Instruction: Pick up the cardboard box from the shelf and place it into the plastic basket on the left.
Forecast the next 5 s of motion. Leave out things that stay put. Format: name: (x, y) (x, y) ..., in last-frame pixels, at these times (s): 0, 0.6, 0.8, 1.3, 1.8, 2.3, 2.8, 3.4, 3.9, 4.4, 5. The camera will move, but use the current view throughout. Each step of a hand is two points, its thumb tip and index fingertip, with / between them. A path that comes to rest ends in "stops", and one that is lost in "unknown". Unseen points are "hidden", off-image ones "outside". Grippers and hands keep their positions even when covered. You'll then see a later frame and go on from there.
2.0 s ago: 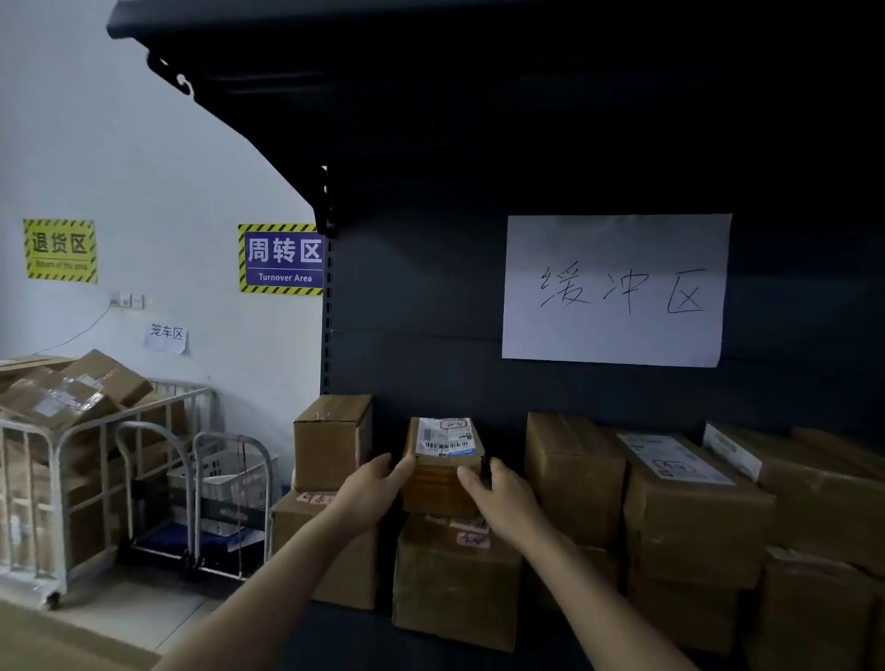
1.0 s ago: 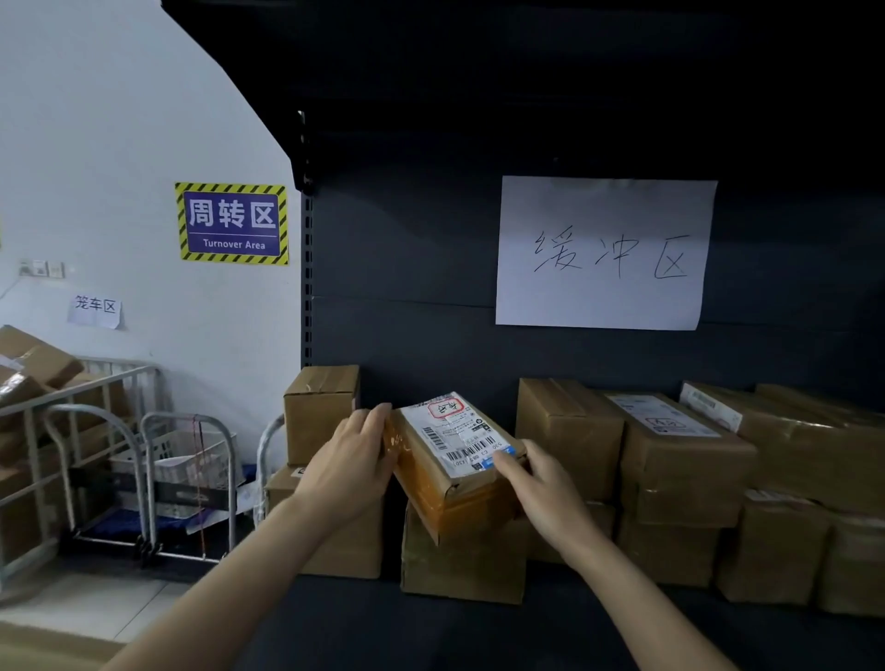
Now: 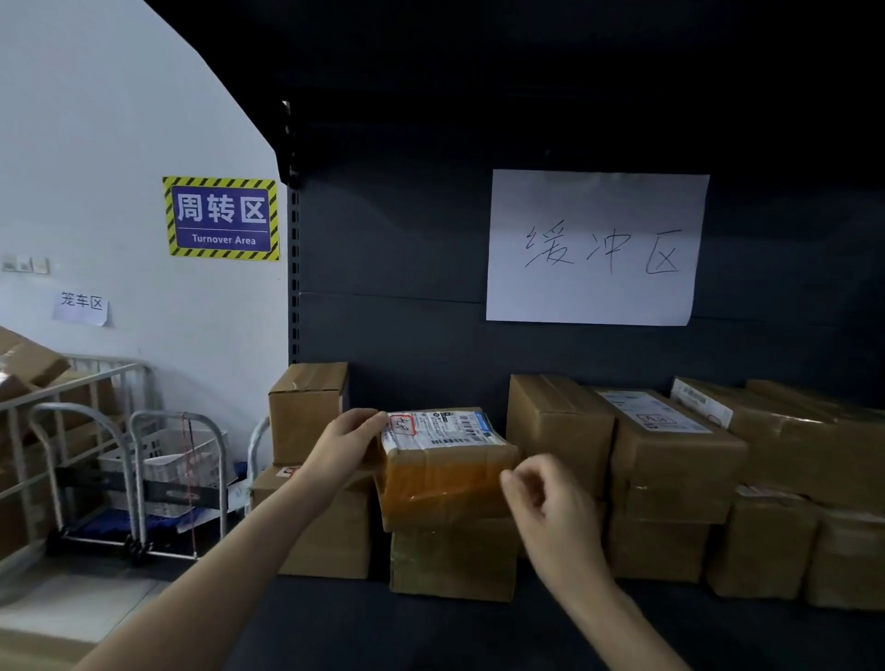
small cardboard box with orange tape and blue-marked label: (445, 468) (437, 442) (447, 438) (591, 526) (595, 566) (593, 549) stops
small cardboard box with yellow-marked label: (308, 411) (308, 411) (308, 411) (308, 411) (308, 411) (308, 411) (308, 411) (310, 412) (316, 426) (308, 431) (316, 418)
left hand: (386, 414)/(385, 415) (418, 473)/(407, 434) (427, 486)/(413, 431) (574, 595)/(549, 514) (566, 618)/(541, 537) (440, 565)/(432, 476) (265, 533)/(248, 438) (301, 408)/(284, 373) (295, 457)/(274, 447) (269, 402)/(280, 417) (277, 464)/(263, 458)
right hand: (502, 470)/(504, 477) (466, 460)/(468, 448) (470, 469)/(478, 438) (611, 580)/(628, 521) (624, 617)/(650, 547) (544, 507)/(559, 422) (361, 466)/(384, 405) (324, 435)/(331, 428) (329, 422)/(326, 387) (331, 404)/(333, 419) (326, 468)/(346, 425)

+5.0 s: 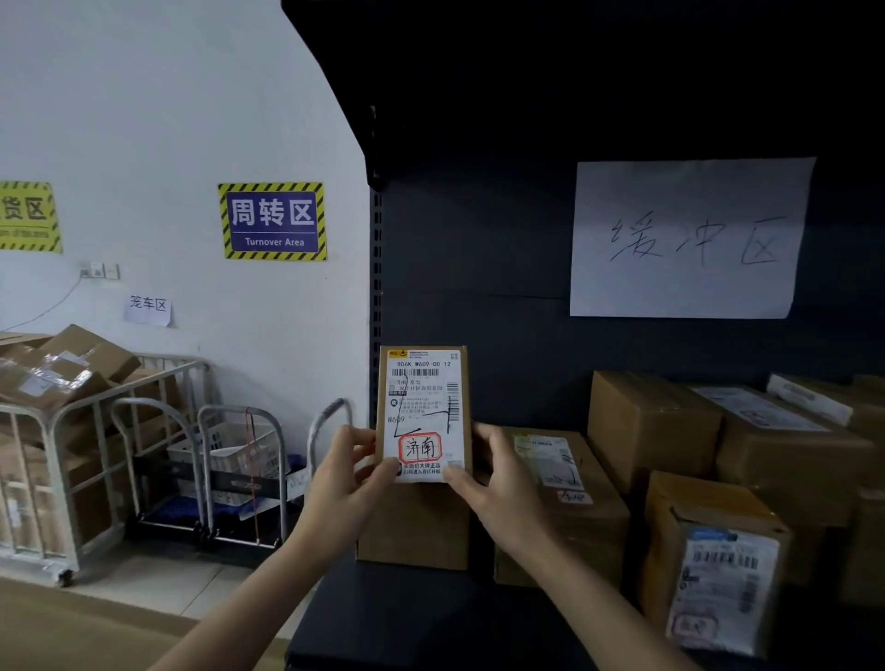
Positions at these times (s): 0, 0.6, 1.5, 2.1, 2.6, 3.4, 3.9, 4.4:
small cardboard box with orange tape and blue-marked label: (714, 564) (714, 564) (714, 564) (703, 562) (676, 573) (566, 572) (503, 564) (262, 638)
small cardboard box with yellow-marked label: (423, 414) (429, 425) (454, 576) (456, 569) (479, 570) (455, 566) (384, 599) outside
left hand: (394, 458)/(383, 452) (398, 475)/(385, 467) (439, 651)/(409, 593) (464, 651)/(431, 568) (478, 670)/(432, 571) (449, 653)/(422, 565) outside/(350, 608) outside
right hand: (441, 462)/(456, 421) (447, 477)/(466, 429) (529, 658)/(538, 570) (717, 614)/(725, 538) (694, 632)/(709, 547) (587, 619)/(596, 541) (527, 588)/(522, 536) (288, 661)/(283, 623)

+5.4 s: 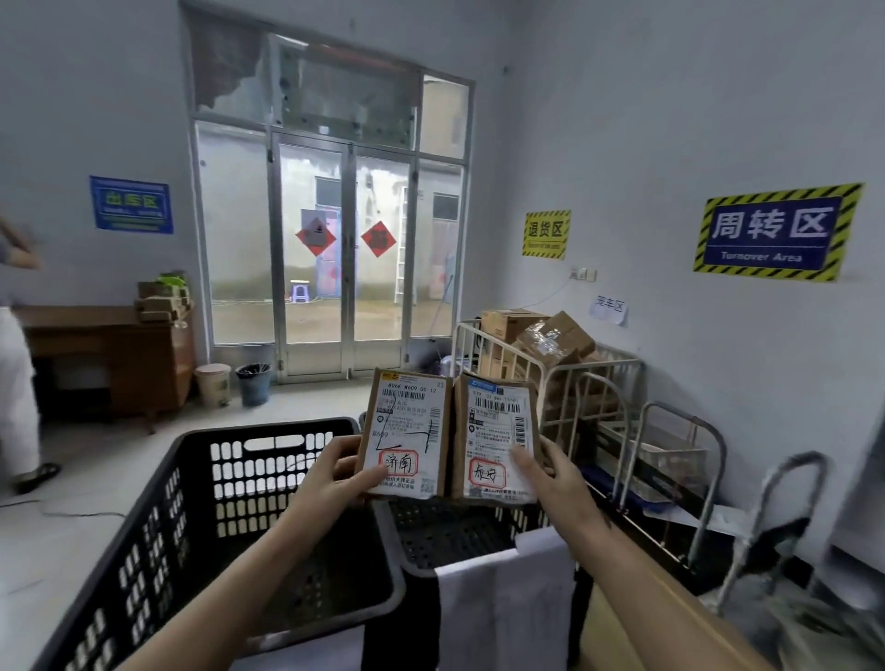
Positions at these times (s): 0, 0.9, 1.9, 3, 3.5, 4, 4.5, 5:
small cardboard box with orange tape and blue-marked label: (496, 440) (303, 418) (231, 522) (222, 537) (232, 531) stops
small cardboard box with yellow-marked label: (405, 434) (225, 432) (130, 421) (157, 422) (189, 410) (315, 395) (413, 412) (412, 479)
left hand: (386, 474)/(380, 446) (220, 453)/(192, 450) (115, 441)/(102, 440) (140, 440)/(127, 437) (177, 428)/(161, 425) (308, 410)/(289, 412) (386, 419)/(372, 417) (344, 448)/(331, 442)
right hand: (509, 448)/(509, 436) (314, 422)/(322, 412) (235, 527)/(249, 530) (226, 545)/(228, 531) (231, 431)/(224, 443) (336, 403)/(331, 406) (429, 420)/(428, 419) (423, 480)/(426, 486)

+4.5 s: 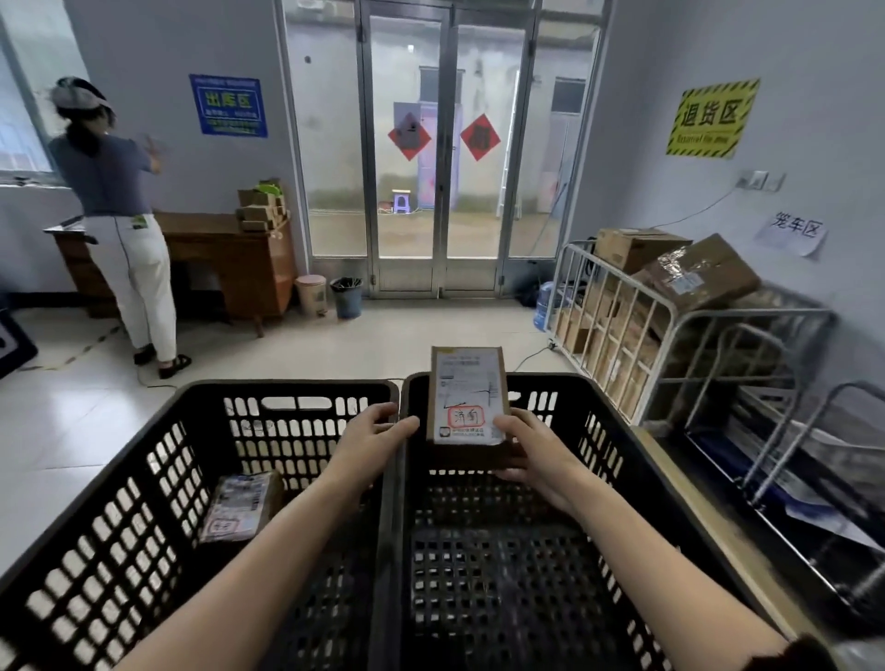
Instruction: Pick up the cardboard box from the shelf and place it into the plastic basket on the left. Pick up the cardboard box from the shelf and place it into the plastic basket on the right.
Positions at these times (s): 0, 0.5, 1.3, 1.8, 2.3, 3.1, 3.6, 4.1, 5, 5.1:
small cardboard box with yellow-marked label: (467, 403) (469, 475) (448, 483) (448, 481) (449, 488) (449, 488) (449, 488) hidden hidden hidden
left hand: (418, 418)/(402, 405) (361, 443)/(348, 426) (367, 453)/(352, 433) (349, 483)/(342, 441) (334, 476)/(329, 435) (460, 605)/(469, 518) outside unknown
right hand: (491, 420)/(492, 412) (482, 482)/(488, 483) (457, 495)/(460, 470) (447, 500)/(448, 487) (459, 454)/(469, 417) (642, 670)/(678, 582) unknown

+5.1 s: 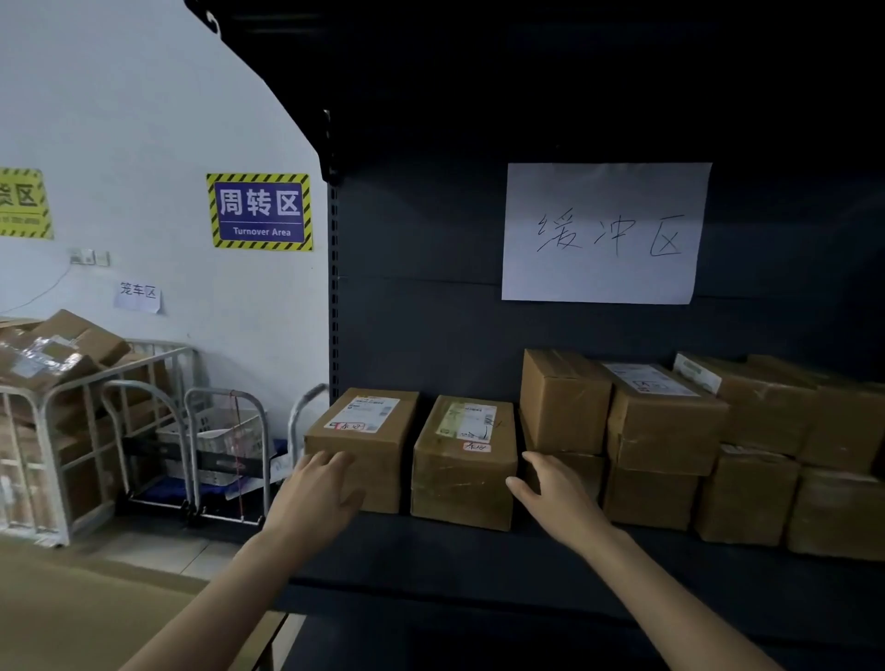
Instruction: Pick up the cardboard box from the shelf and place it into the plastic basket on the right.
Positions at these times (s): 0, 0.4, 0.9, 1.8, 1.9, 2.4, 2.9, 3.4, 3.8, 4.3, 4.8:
large cardboard box with yellow-green tape: (465, 459) (463, 456) (469, 440) (480, 464) stops
medium cardboard box with yellow-marked label: (566, 401) (566, 401) (566, 401) (566, 401) (566, 401) (566, 401) (563, 390) (548, 388) (560, 412) (577, 438) (574, 511)
left hand: (362, 481)/(352, 444) (420, 439)/(417, 431) (434, 466)/(426, 438) (502, 556)/(485, 483) (548, 530)/(527, 465) (650, 475)/(616, 425) (611, 407)/(580, 383) (596, 390)/(567, 358) (596, 405)/(573, 374) (596, 482)/(542, 432) (552, 575)/(522, 506)
right hand: (508, 474)/(521, 445) (500, 440)/(498, 467) (501, 491)/(504, 470) (571, 518)/(590, 467) (601, 517)/(620, 467) (723, 471)/(742, 433) (714, 424)/(729, 400) (713, 414)/(736, 383) (662, 457)/(648, 459) (629, 473)/(632, 436) (613, 572)/(626, 507)

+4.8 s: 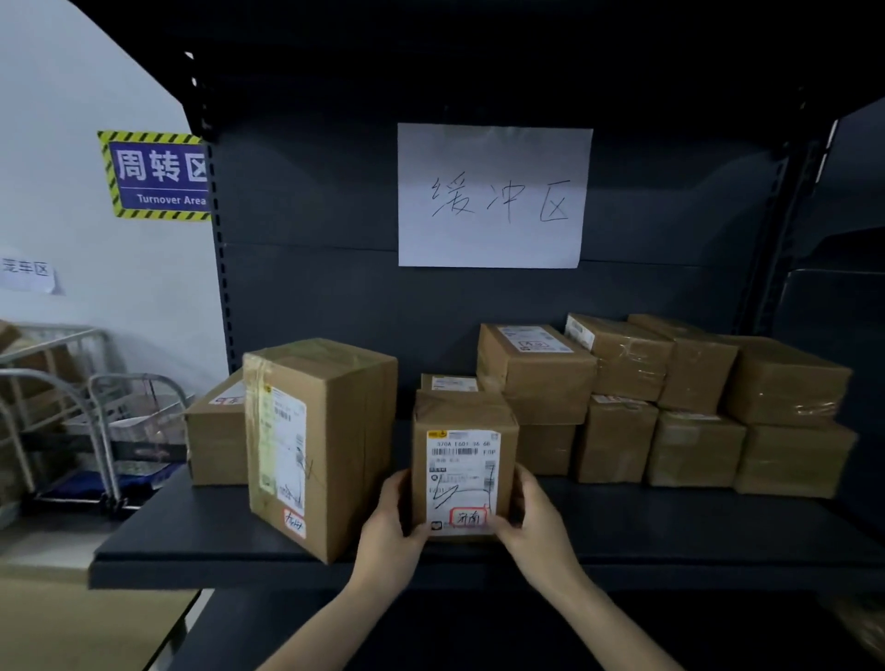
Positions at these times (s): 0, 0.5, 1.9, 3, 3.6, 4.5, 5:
large cardboard box with yellow-green tape: (319, 447) (319, 447) (116, 408) hidden hidden hidden hidden
medium cardboard box with yellow-marked label: (463, 465) (466, 463) (317, 401) outside hidden hidden outside
left hand: (427, 524)/(405, 463) (321, 509)/(277, 467) (117, 487)/(97, 458) unknown
right hand: (483, 515)/(500, 456) (474, 514)/(493, 460) (319, 440)/(332, 393) outside unknown

